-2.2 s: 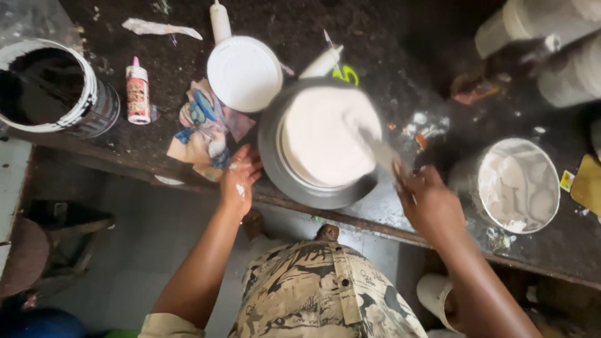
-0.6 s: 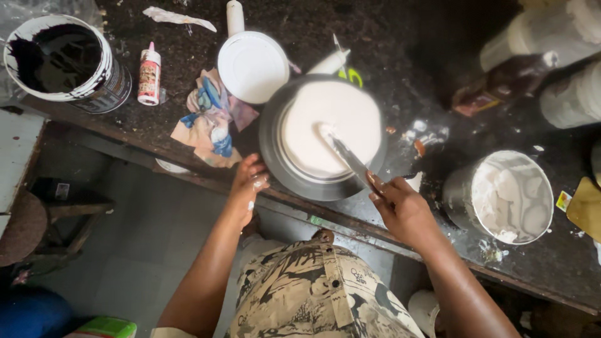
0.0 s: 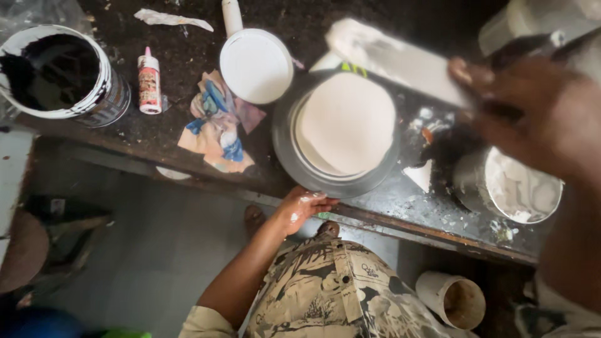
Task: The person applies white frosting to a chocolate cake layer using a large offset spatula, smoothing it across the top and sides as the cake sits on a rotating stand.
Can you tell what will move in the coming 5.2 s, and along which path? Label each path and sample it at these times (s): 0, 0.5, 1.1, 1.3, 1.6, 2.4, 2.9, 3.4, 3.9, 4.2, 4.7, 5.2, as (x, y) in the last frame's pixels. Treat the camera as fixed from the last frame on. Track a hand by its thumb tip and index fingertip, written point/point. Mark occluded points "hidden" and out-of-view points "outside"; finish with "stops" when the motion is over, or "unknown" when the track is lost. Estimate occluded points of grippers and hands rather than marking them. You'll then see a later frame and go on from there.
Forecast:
long metal spatula with black handle: (441, 80) (374, 142) (424, 122) (421, 124) (417, 123) (417, 125) (411, 126) (413, 125) (414, 125) (420, 131) (417, 130) (430, 182)
white frosted cake: (346, 125) (356, 129) (354, 129) (352, 132) (353, 128) (357, 132) (355, 131) (364, 129) (360, 125) (365, 127) (359, 127) (368, 137)
round grey rotating cake stand: (335, 135) (349, 140) (348, 138) (345, 140) (347, 136) (353, 140) (348, 138) (356, 137) (352, 132) (353, 134) (350, 133) (355, 141)
left hand: (323, 193)/(329, 189) (320, 180)/(326, 174) (268, 161)/(307, 158) (262, 156)/(301, 160) (265, 153)/(311, 154) (251, 159)/(303, 162) (255, 156)/(306, 147) (268, 160)/(313, 165) (266, 153)/(315, 164) (255, 150)/(302, 159) (257, 128)/(291, 127) (281, 153)/(300, 150)
right hand: (473, 111)/(461, 80) (396, 143)/(343, 144) (381, 155)/(352, 159) (379, 155)/(362, 155) (373, 154)/(355, 159) (372, 156)/(339, 159) (367, 154)/(337, 157) (372, 150)/(339, 150) (384, 149)/(347, 155) (373, 148)/(352, 147) (372, 150)/(357, 150) (452, 193)/(416, 173)

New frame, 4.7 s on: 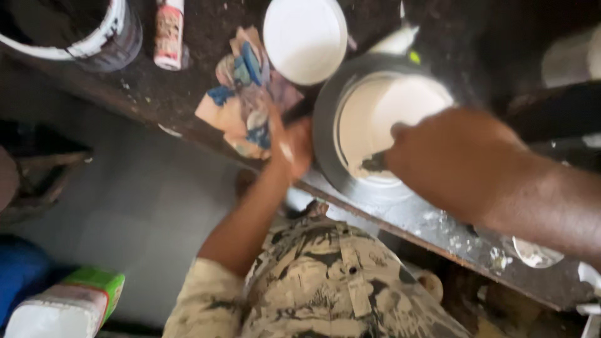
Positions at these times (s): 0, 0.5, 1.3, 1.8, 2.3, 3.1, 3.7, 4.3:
long metal spatula with black handle: (455, 136) (467, 196) (483, 293) (538, 313) (563, 203) stops
white triangular icing scraper: hidden hidden (416, 180) (416, 180) (416, 180) (465, 197) (246, 120) (353, 205)
left hand: (279, 108)/(323, 116) (302, 141)/(320, 138) (453, 271)/(460, 252) (444, 219)/(433, 192) (381, 221)/(377, 204) (217, 164)/(201, 150) (206, 126)/(209, 92) (240, 118)/(241, 99)
right hand: (427, 162)/(405, 157) (501, 219)/(464, 191) (473, 315)/(483, 306) (537, 334)/(527, 326) (486, 214)/(499, 206) (466, 211)/(473, 206) (259, 147)/(249, 126) (374, 221)/(368, 212)

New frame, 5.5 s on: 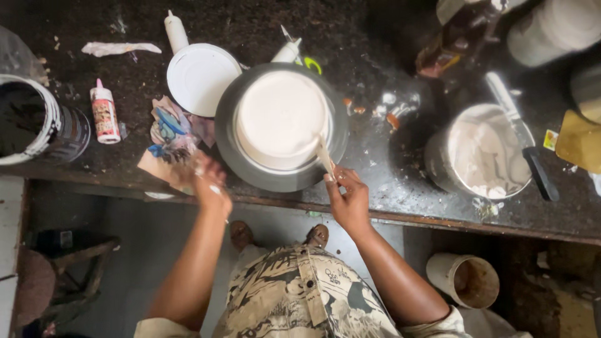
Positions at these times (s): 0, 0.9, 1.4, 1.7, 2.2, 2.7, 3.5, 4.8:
left hand: (206, 162)/(211, 157) (234, 162)/(239, 167) (245, 175)/(251, 171) (235, 169)/(241, 168) (247, 178)/(250, 175) (237, 168)/(243, 163) (271, 193)/(278, 186) (214, 166)/(217, 157)
right hand: (328, 177)/(328, 165) (316, 178)/(319, 164) (313, 179)/(317, 165) (315, 179)/(318, 166) (317, 179)/(321, 166) (316, 180)/(320, 167) (315, 174)/(317, 165) (310, 180)/(312, 167)

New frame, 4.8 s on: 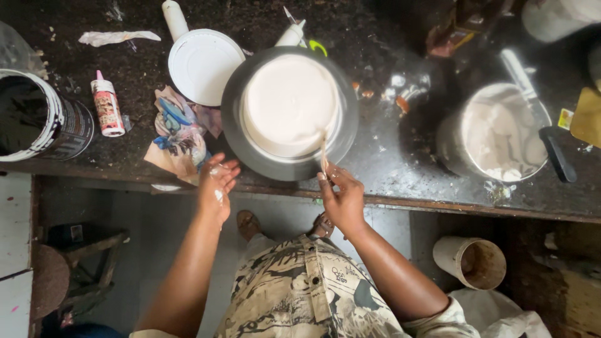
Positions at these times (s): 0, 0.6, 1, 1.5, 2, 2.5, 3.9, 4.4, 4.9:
long metal spatula with black handle: (537, 114) (537, 114) (537, 114) (537, 114) hidden hidden (508, 108) (481, 140) (445, 183)
white frosted cake: (291, 103) (301, 101) (305, 102) (283, 151) stops
round grey rotating cake stand: (289, 114) (298, 111) (302, 112) (284, 156) stops
white triangular icing scraper: (324, 156) (325, 159) (327, 162) (313, 190) (219, 204) (184, 188) (388, 188) stops
left hand: (220, 166)/(222, 156) (235, 173)/(233, 159) (224, 147)/(229, 151) (230, 170)/(229, 157) (165, 218)/(174, 205) (134, 191)/(150, 185) (414, 238)/(417, 222) (435, 216)/(426, 196) (384, 231)/(374, 214)
right hand: (322, 176)/(323, 162) (320, 177)/(322, 163) (321, 180)/(323, 164) (331, 204)/(325, 190) (255, 208)/(247, 208) (234, 200)/(222, 192) (512, 135)/(522, 132) (450, 166)/(447, 170) (550, 174)/(540, 165)

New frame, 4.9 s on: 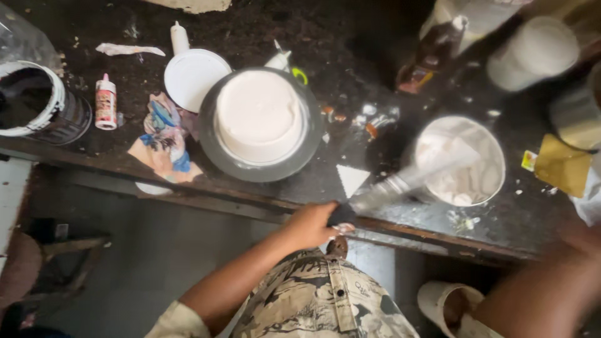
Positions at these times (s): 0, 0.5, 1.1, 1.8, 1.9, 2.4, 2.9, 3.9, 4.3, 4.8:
long metal spatula with black handle: (399, 184) (464, 170) (399, 169) (425, 166) (451, 168) (516, 189) (394, 148) (279, 141) (421, 220) (414, 154)
left hand: (348, 235)/(341, 219) (407, 223)/(397, 210) (366, 222)/(356, 219) (393, 214)/(385, 226) (407, 224)/(400, 241) (419, 243)/(406, 227) (366, 210)/(366, 203) (280, 207)/(290, 199) (341, 235)/(345, 223) (378, 216)/(380, 207)
right hand: (508, 203)/(501, 195) (441, 182)/(441, 184) (422, 186)/(415, 163) (437, 200)/(423, 167) (412, 183)/(404, 166) (506, 189)/(515, 179) (367, 192)/(377, 160) (298, 163)/(292, 145) (519, 178)/(530, 162) (389, 188)/(416, 164)

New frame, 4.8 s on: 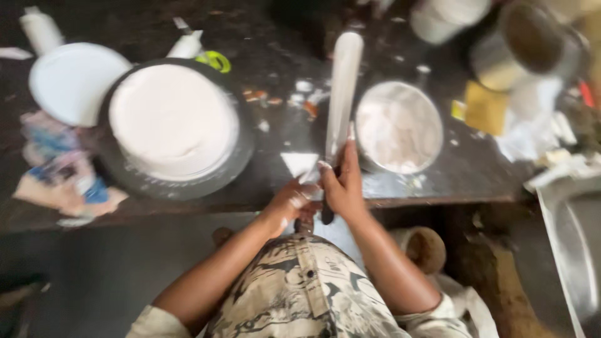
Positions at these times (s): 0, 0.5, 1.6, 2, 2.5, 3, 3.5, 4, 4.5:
long metal spatula with black handle: (339, 127) (251, 124) (342, 180) (335, 117) (259, 130) (228, 123) (199, 131) (357, 175) (268, 128)
white frosted cake: (170, 119) (162, 121) (156, 132) (156, 132) (155, 131) (161, 127) stops
round grey rotating cake stand: (176, 130) (161, 132) (152, 144) (152, 144) (151, 146) (157, 140) (165, 134) stops
left hand: (318, 196)/(320, 186) (158, 196)/(158, 195) (297, 228)/(299, 217) (313, 204)/(306, 181) (166, 202)/(164, 199) (171, 200)/(173, 202) (231, 228)/(228, 206) (304, 219)/(304, 213) (248, 192)/(254, 184)
right hand: (323, 166)/(345, 135) (262, 145)/(261, 129) (412, 136)/(414, 124) (310, 165)/(325, 135) (264, 144)/(270, 140) (245, 149)/(249, 144) (209, 166)/(198, 154) (420, 146)/(417, 134) (272, 159)/(274, 133)

